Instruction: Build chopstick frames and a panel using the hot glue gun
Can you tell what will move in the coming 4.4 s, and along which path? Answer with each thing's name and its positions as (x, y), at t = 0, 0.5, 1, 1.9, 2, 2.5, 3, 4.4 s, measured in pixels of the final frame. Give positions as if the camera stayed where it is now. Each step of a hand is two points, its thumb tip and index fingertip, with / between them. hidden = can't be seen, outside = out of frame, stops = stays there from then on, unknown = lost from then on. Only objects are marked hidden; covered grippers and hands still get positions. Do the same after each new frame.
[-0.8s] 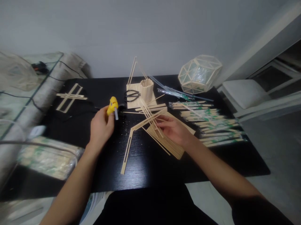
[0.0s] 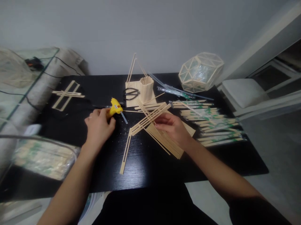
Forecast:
cross-shaped chopstick frame: (150, 118) (149, 119) (147, 124) (147, 124) (148, 124) (146, 126) (148, 126) (152, 132)
left hand: (112, 118)/(110, 110) (135, 129)/(133, 119) (143, 136)/(140, 126) (143, 135)/(141, 127) (143, 135)/(141, 127) (142, 137)/(140, 130) (143, 135)/(142, 129) (147, 142)/(146, 135)
right hand: (154, 127)/(154, 118) (152, 128)/(153, 120) (152, 131)/(151, 125) (151, 133)/(151, 125) (152, 132)/(152, 124) (154, 133)/(154, 121) (154, 132)/(147, 126) (149, 130)/(149, 130)

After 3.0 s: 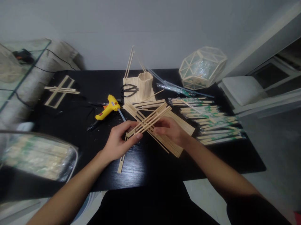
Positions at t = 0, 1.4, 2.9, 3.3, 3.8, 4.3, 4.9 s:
cross-shaped chopstick frame: (147, 124) (151, 130) (155, 127) stops
left hand: (142, 134)/(141, 128) (146, 141)/(145, 133) (143, 138)/(141, 130) (143, 137)/(141, 130) (144, 137)/(141, 131) (143, 137)/(141, 130) (143, 138)/(142, 128)
right hand: (153, 131)/(145, 124) (147, 128)/(148, 128) (151, 122)/(151, 123) (151, 122)/(151, 123) (151, 121)/(152, 122) (151, 122)/(152, 122) (152, 120)/(154, 119)

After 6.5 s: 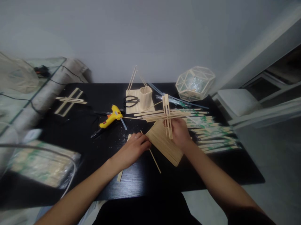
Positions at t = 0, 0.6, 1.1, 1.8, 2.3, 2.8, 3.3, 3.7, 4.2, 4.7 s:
cross-shaped chopstick frame: (167, 116) (168, 114) (165, 119) (163, 121) (159, 130) (158, 132) (151, 143) (150, 143) (149, 144) (148, 141)
single wooden chopstick: (151, 152) (156, 154) (147, 132) (149, 150) (147, 150) (141, 153) (143, 157) stops
left hand: (150, 148)/(149, 147) (151, 149)/(149, 151) (137, 139)/(141, 134) (143, 151)/(143, 153) (143, 153)/(138, 158) (143, 145)/(137, 152) (145, 148)/(146, 138) (148, 151)/(148, 144) (148, 152)/(150, 146) (146, 150)/(148, 145)
right hand: (165, 116)/(166, 120) (167, 115)/(167, 118) (166, 115)/(166, 117) (162, 118)/(162, 119) (156, 127)/(156, 126) (155, 129)/(155, 127) (151, 139)/(149, 135) (149, 141)/(149, 136) (149, 141)/(147, 137) (147, 139)/(147, 138)

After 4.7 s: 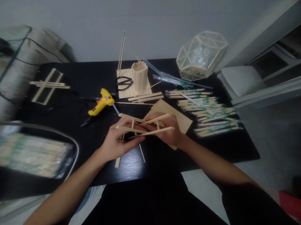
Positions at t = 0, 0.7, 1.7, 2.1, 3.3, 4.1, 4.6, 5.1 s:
cross-shaped chopstick frame: (144, 127) (143, 127) (143, 127) (143, 127) (144, 129) (138, 124) (134, 125) (138, 127)
left hand: (143, 137)/(145, 132) (146, 137)/(146, 133) (145, 138)/(145, 135) (145, 137)/(145, 135) (144, 139)/(145, 136) (137, 131)/(136, 129) (131, 131)/(131, 128) (137, 133)/(136, 130)
right hand: (143, 126)/(143, 124) (143, 127)/(142, 126) (142, 128)/(141, 125) (142, 129)/(141, 124) (143, 129)/(141, 127) (147, 122)/(143, 118) (148, 118)/(145, 117) (142, 129)/(142, 124)

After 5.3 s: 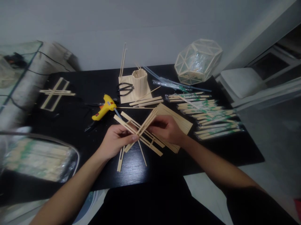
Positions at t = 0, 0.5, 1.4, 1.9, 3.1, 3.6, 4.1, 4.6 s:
cross-shaped chopstick frame: (139, 132) (147, 148) (147, 149) (147, 149) (150, 153) (150, 152) stops
left hand: (139, 138)/(138, 136) (144, 154)/(142, 152) (145, 155)/(143, 154) (145, 155)/(143, 154) (149, 161)/(149, 157) (147, 159)/(145, 156) stops
right hand: (144, 130)/(144, 128) (143, 143)/(141, 133) (153, 114)/(154, 118) (151, 118)/(153, 120) (144, 136)/(147, 135) (148, 120)/(156, 120) (146, 126)/(155, 120) (142, 132)/(148, 133)

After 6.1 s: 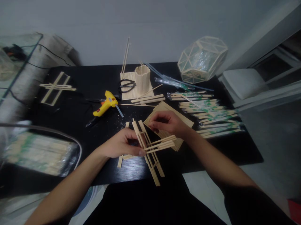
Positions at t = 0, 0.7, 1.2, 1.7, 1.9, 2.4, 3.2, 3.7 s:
cross-shaped chopstick frame: (149, 149) (144, 142) (139, 132) (141, 131) (140, 131) (141, 132) (140, 131) (139, 129)
left hand: (145, 156)/(144, 153) (142, 148)/(140, 145) (136, 136)/(136, 134) (138, 134)/(138, 131) (137, 133)/(137, 132) (137, 135)/(139, 132) (136, 133)/(137, 132) (136, 131)/(135, 130)
right hand: (149, 126)/(151, 127) (149, 119)/(153, 124) (148, 128)/(149, 126) (145, 129)/(147, 128) (149, 121)/(151, 124) (147, 129)/(146, 126) (149, 122)/(151, 124) (149, 117)/(153, 122)

